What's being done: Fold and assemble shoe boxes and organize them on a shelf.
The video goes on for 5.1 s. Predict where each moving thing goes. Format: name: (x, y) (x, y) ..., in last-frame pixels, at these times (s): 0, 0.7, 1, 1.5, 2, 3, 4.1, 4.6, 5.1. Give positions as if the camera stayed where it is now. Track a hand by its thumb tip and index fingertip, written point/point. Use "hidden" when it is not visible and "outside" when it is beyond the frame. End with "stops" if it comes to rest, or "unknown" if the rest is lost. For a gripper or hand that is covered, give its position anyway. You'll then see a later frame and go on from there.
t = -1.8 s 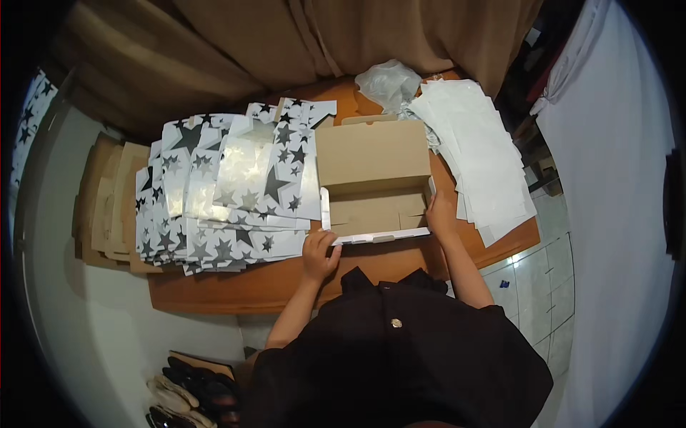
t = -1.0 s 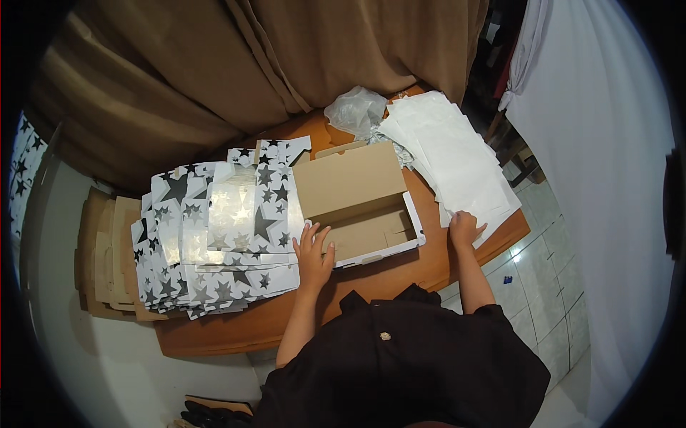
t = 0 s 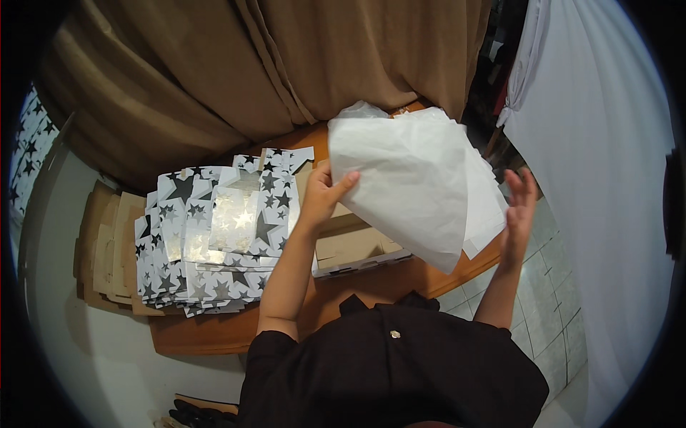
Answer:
white tissue paper sheet: (405, 184) (359, 221) (363, 230) (366, 237) (360, 229) (359, 226) (360, 236) (362, 240) (357, 237)
small silica gel packet: hidden hidden hidden hidden hidden (384, 218) (374, 244) (376, 236) (378, 228)
left hand: (357, 174)/(356, 164) (319, 184)/(307, 176) (368, 236)/(374, 223) (370, 256)/(377, 246) (362, 266)/(365, 255) (356, 269)/(359, 262) (361, 260)/(366, 251) (362, 243)/(360, 243) (343, 216)/(340, 198)
right hand: (506, 209)/(524, 170) (408, 231)/(410, 236) (409, 246)/(413, 251) (429, 223)/(428, 225) (398, 191)/(398, 183) (386, 220)/(381, 213) (387, 216)/(381, 214) (383, 238)/(382, 237) (382, 236)/(385, 231)

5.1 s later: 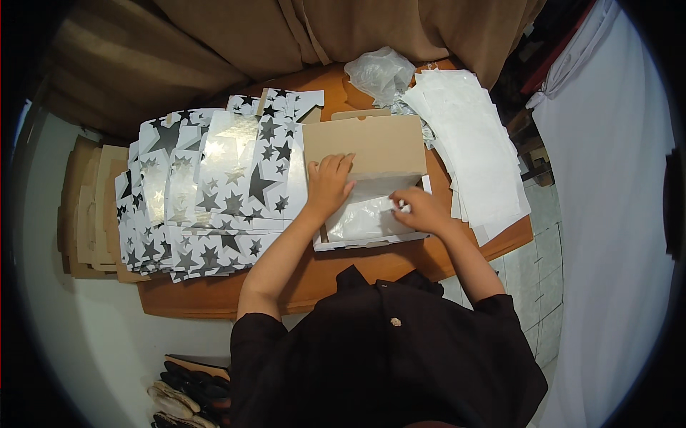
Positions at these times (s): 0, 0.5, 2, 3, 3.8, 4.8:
left hand: (354, 180)/(353, 160) (348, 236)/(353, 227) (362, 259)/(362, 244) (344, 236)/(342, 223) (366, 239)/(365, 234) (361, 231)/(358, 212)
right hand: (397, 212)/(401, 206) (383, 208)/(388, 198) (401, 220)/(430, 199) (402, 230)/(406, 215) (383, 240)/(382, 233) (417, 229)/(427, 202)

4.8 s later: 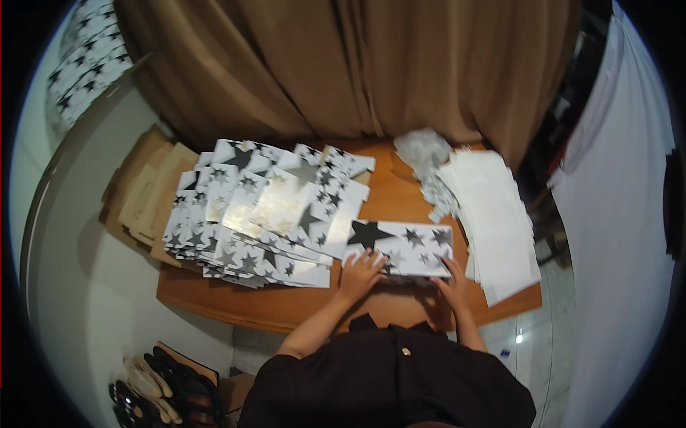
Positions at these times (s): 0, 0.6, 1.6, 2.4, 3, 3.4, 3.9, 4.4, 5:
star-patterned shoe box: (399, 250) (335, 194) hidden hidden hidden (80, 26) stops
star-patterned shoe box: (309, 205) (309, 205) (309, 205) (309, 205) (309, 205) (309, 205) (291, 205) (312, 203) (315, 197)
left hand: (383, 277)/(384, 260) (302, 257)/(291, 233) (81, 149)/(72, 131) (86, 145)/(77, 135) (86, 147)/(80, 137) (129, 187)/(127, 172) (247, 261)/(248, 249) (330, 264)/(335, 237) (269, 191)/(274, 188)
right hand: (431, 282)/(444, 260) (398, 238)/(432, 208) unknown

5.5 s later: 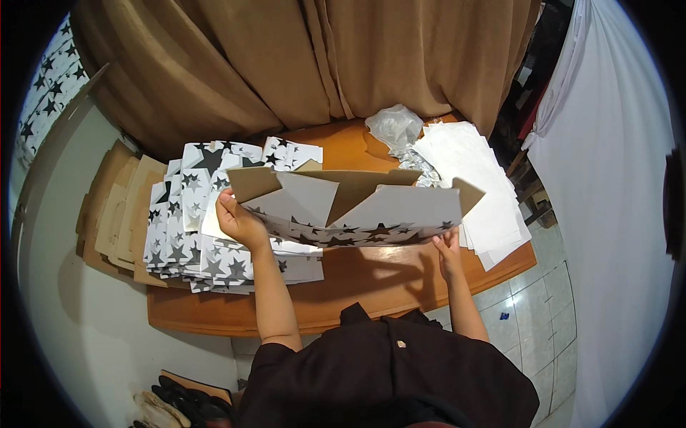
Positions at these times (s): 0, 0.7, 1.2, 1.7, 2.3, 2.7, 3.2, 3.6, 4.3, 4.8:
star-patterned shoe box: (348, 209) (374, 241) (371, 252) (376, 241) (383, 244) (382, 240) (387, 240) (387, 243) (386, 249) (384, 252)
left hand: (222, 197)/(239, 193) (285, 208)/(298, 208) (301, 236)/(316, 243) (314, 229)/(323, 234) (328, 238)/(329, 239) (296, 222)/(294, 216) (370, 216)/(368, 200) (377, 265)/(359, 205) (374, 261)/(365, 255) (307, 235)/(307, 222)
right hand: (432, 240)/(451, 219) (449, 230)/(432, 224) (453, 233)/(427, 230) (459, 232)/(438, 227) (455, 220)/(444, 216) (432, 239)/(437, 225) (446, 242)/(442, 240) (446, 241)/(440, 242) (438, 241)/(429, 240) (433, 255)/(431, 245)

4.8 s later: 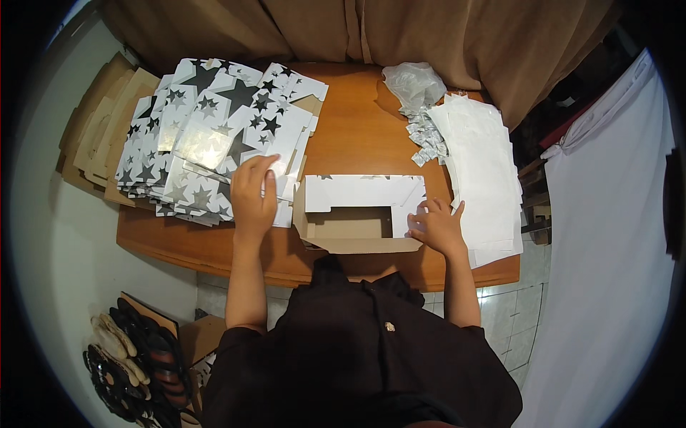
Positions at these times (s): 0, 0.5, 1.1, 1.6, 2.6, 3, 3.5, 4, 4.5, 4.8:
star-patterned shoe box: (362, 214) (366, 212) (366, 212) (367, 211) (379, 201) (380, 172) (380, 190) (382, 186) (367, 193) (366, 194)
left hand: (273, 177)/(276, 161) (331, 216)/(301, 176) (331, 219)/(302, 184) (331, 223)/(301, 185) (248, 196)/(293, 176) (294, 203)/(263, 172) (341, 149)/(334, 126) (320, 173)/(325, 159) (311, 221)/(316, 207) (315, 223)/(310, 203)
right hand: (414, 235)/(415, 223) (423, 229)/(420, 215) (406, 228)/(435, 204) (404, 229)/(414, 210) (333, 235)/(320, 211) (424, 205)/(445, 188) (439, 243)/(447, 226) (436, 228)/(432, 217) (418, 234)/(422, 219) (416, 235)/(430, 217)

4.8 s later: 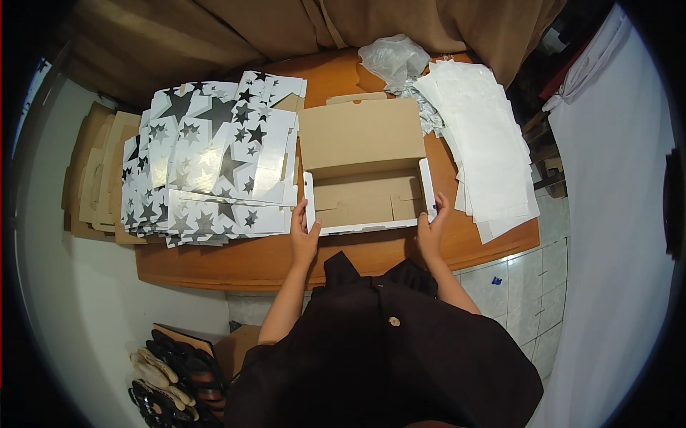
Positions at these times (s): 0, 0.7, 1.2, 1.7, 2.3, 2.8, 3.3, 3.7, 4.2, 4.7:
white tissue paper sheet: (485, 144) (492, 147) (492, 150) (452, 181) (367, 185) (366, 183) (370, 173) (369, 183) (377, 181) (380, 184)
left hand: (321, 221)/(312, 202) (320, 224)/(317, 217) (315, 215)/(316, 201) (396, 181)/(385, 168) (326, 199)/(312, 176) (364, 201)/(374, 184) (368, 208)/(374, 196) (358, 232)/(361, 224) (357, 205)/(355, 192) (360, 184)/(368, 164)
right hand: (426, 216)/(437, 195) (469, 205)/(478, 194) (461, 206)/(464, 204) (413, 215)/(414, 214) (400, 210)/(402, 192) (409, 201)/(410, 189) (426, 145)/(425, 139) (427, 151)/(425, 146) (426, 152)/(430, 148) (430, 159)/(432, 153)

